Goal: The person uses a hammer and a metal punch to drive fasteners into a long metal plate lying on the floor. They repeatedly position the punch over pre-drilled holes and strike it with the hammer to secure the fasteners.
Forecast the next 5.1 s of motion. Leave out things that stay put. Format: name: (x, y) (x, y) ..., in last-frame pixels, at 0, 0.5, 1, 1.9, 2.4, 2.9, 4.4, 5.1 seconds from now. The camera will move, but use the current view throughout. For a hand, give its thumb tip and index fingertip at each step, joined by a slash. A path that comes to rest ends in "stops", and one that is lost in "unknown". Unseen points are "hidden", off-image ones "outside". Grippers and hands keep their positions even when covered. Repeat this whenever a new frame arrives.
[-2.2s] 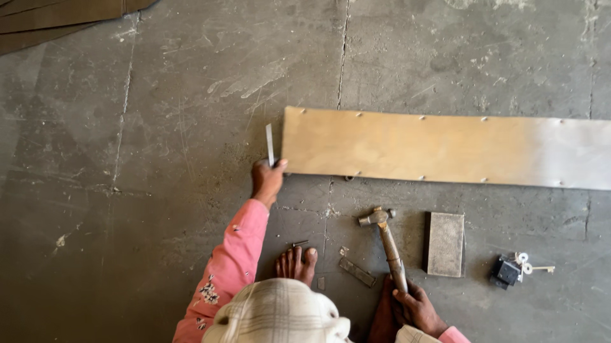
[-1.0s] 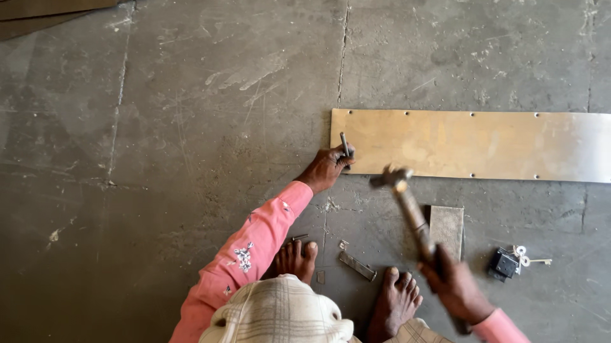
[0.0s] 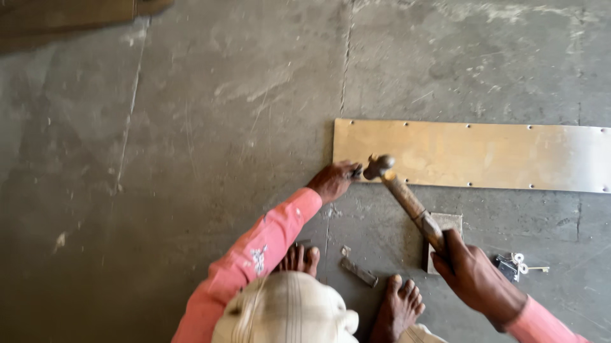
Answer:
long metal plate: (473, 155) (473, 155) (485, 159) (476, 125) (469, 120) (471, 129) (485, 167) (487, 171)
ball-peen hammer: (412, 206) (383, 255) (383, 269) (389, 264) (432, 164) (490, 194) (411, 163) (421, 161)
thin metal punch: (355, 172) (355, 156) (336, 221) stops
rectangular steel block: (447, 232) (447, 232) (443, 238) (382, 127) stops
left hand: (357, 172)/(359, 165) (356, 173)/(352, 173) (333, 162)/(326, 160) (365, 139)/(361, 121) (369, 136)/(363, 124) (370, 144)/(364, 130) (365, 158)/(350, 157) (367, 157)/(361, 158)
right hand: (437, 261)/(442, 246) (391, 285)/(400, 287) (415, 259)/(450, 239) (398, 292)/(403, 282) (429, 197)/(441, 190) (435, 204)/(438, 208) (422, 194)/(430, 191) (425, 196)/(437, 196)

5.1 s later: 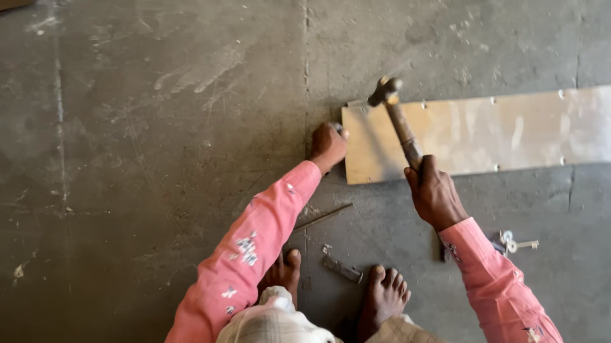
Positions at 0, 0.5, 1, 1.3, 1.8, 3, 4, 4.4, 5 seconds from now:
long metal plate: (477, 135) (437, 136) (439, 132) (440, 133) (447, 97) (447, 108) (414, 110) (411, 109) (422, 111)
ball-peen hammer: (405, 135) (494, 140) (470, 150) (401, 132) (434, 156) (397, 169) (426, 163) (414, 169) (440, 186)
left hand: (345, 129)/(339, 130) (303, 139)/(290, 137) (307, 137)/(291, 137) (305, 138)/(291, 136) (312, 116)/(288, 106) (307, 117)/(294, 111) (251, 130)/(223, 115) (250, 132)/(223, 117) (337, 82)/(316, 80)
right hand: (411, 174)/(424, 172) (442, 186)/(447, 187) (419, 173)/(423, 178) (403, 168)/(417, 163) (432, 202)/(443, 201) (403, 206)/(416, 204) (425, 199)/(433, 199) (413, 205)/(426, 202) (437, 227)/(444, 232)

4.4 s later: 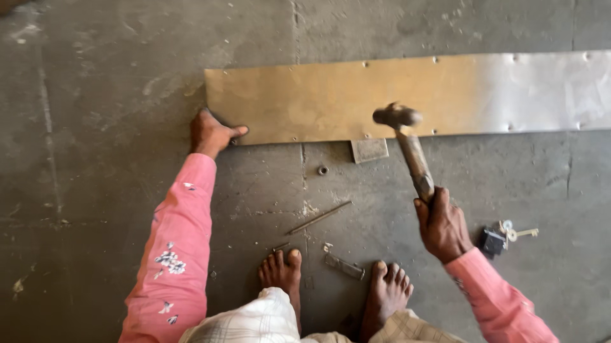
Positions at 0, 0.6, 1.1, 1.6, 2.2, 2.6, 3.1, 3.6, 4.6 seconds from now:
long metal plate: (411, 98) (422, 101) (420, 153) (420, 148) (401, 149) (398, 149) (398, 146) (390, 95) (397, 104)
ball-peen hammer: (415, 162) (442, 179) (581, 252) (439, 163) (435, 153) (588, 218) (458, 159) (466, 140) (451, 180)
left hand: (244, 130)/(216, 116) (330, 74)/(309, 73) (321, 116)/(307, 130) (323, 117)/(309, 131) (281, 118)/(266, 135) (330, 133)/(308, 115) (350, 141)/(326, 129) (348, 100)/(323, 76) (346, 106)/(326, 70)
right hand: (414, 200)/(428, 195) (440, 221)/(448, 226) (452, 219)/(445, 199) (430, 192)/(440, 190) (439, 197)/(451, 197) (473, 226)/(454, 204) (435, 186)/(443, 187) (462, 198)/(471, 199) (439, 208)/(455, 200)

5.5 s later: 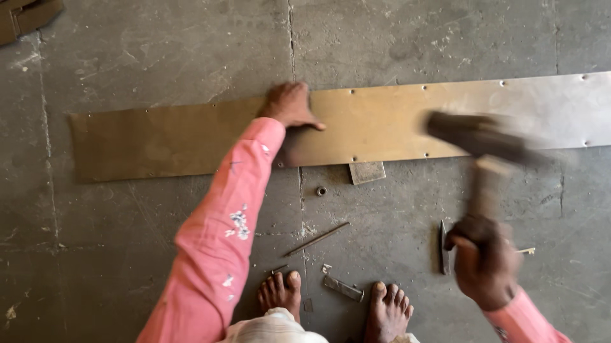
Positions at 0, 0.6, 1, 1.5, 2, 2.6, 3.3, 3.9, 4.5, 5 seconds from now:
long metal plate: (346, 127) (341, 128) (345, 128) (346, 168) (349, 168) (334, 172) (324, 176) (322, 174) (317, 138) (313, 140)
ball-peen hammer: (484, 191) (494, 239) (394, 193) (541, 239) (396, 160) (432, 168) (388, 166) (403, 166) (554, 227) (492, 242)
left hand: (318, 127)/(301, 91) (328, 129)/(308, 101) (328, 127)/(308, 95) (332, 147)/(310, 141) (335, 145)/(312, 140) (301, 146)/(280, 151) (342, 155)/(317, 151) (341, 156)/(317, 149) (336, 134)/(313, 106) (335, 131)/(313, 106)
right hand: (462, 244)/(469, 238) (430, 235)/(430, 238) (415, 225)/(430, 220) (438, 207)/(433, 200) (409, 196)/(417, 189) (431, 207)/(443, 208) (405, 203)/(416, 202) (410, 202)/(424, 200) (478, 245)/(467, 247) (435, 239)/(437, 237)

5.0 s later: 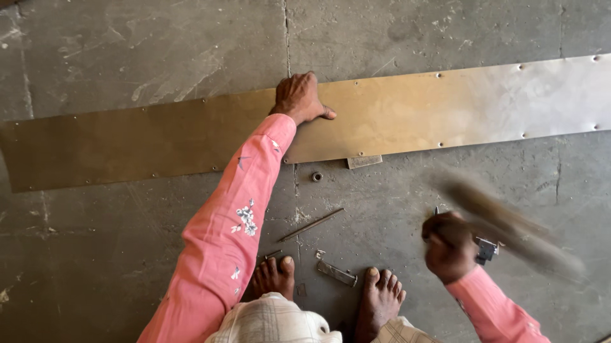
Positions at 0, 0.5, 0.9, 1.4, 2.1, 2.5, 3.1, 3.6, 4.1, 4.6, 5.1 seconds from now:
long metal plate: (310, 125) (307, 115) (297, 117) (303, 120) (306, 120) (307, 118) (302, 157) (303, 153) (296, 161) stops
ball-peen hammer: (487, 227) (407, 170) (418, 180) (542, 247) (418, 170) (417, 159) (412, 141) (417, 143) (428, 151) (447, 171) (391, 151)
left hand: (333, 116)/(310, 90) (326, 82)/(296, 88) (260, 92)/(231, 74) (332, 106)/(308, 84) (330, 105)/(305, 82) (332, 100)/(304, 90) (336, 129)/(311, 123) (333, 129)/(309, 122) (254, 123)/(232, 130) (333, 142)/(311, 131) (332, 138)/(311, 126)
right hand: (431, 224)/(433, 221) (417, 211)/(429, 213) (425, 220)/(434, 216) (473, 230)/(454, 233) (419, 212)/(433, 208) (424, 204)/(436, 200) (419, 185)/(429, 182) (409, 178)/(423, 173) (430, 195)/(439, 198) (419, 192)/(426, 183) (402, 188)/(415, 189)

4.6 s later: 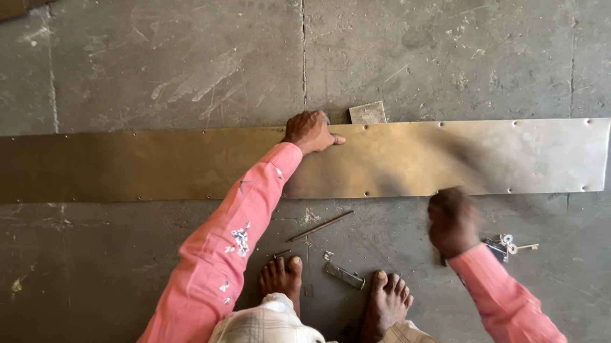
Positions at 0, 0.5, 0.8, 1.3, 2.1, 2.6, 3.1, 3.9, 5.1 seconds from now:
long metal plate: (307, 163) (306, 159) (304, 163) (311, 121) (314, 122) (274, 127) (279, 124) (281, 124) (269, 163)
ball-peen hammer: (456, 176) (400, 155) (403, 157) (561, 250) (416, 187) (539, 269) (406, 185) (424, 193) (424, 152)
left hand: (343, 143)/(322, 131) (342, 139)/(322, 127) (340, 138)/(317, 128) (332, 123)/(314, 93) (331, 122)/(312, 93) (276, 104)/(251, 96) (335, 118)/(314, 83) (337, 119)/(315, 88) (344, 131)/(321, 124)
right hand: (427, 196)/(435, 188) (409, 192)/(422, 193) (411, 192)/(423, 194) (459, 227)/(452, 223) (418, 218)/(432, 215) (454, 238)/(448, 229) (417, 223)/(427, 211) (425, 223)/(436, 214) (427, 193)/(432, 195)

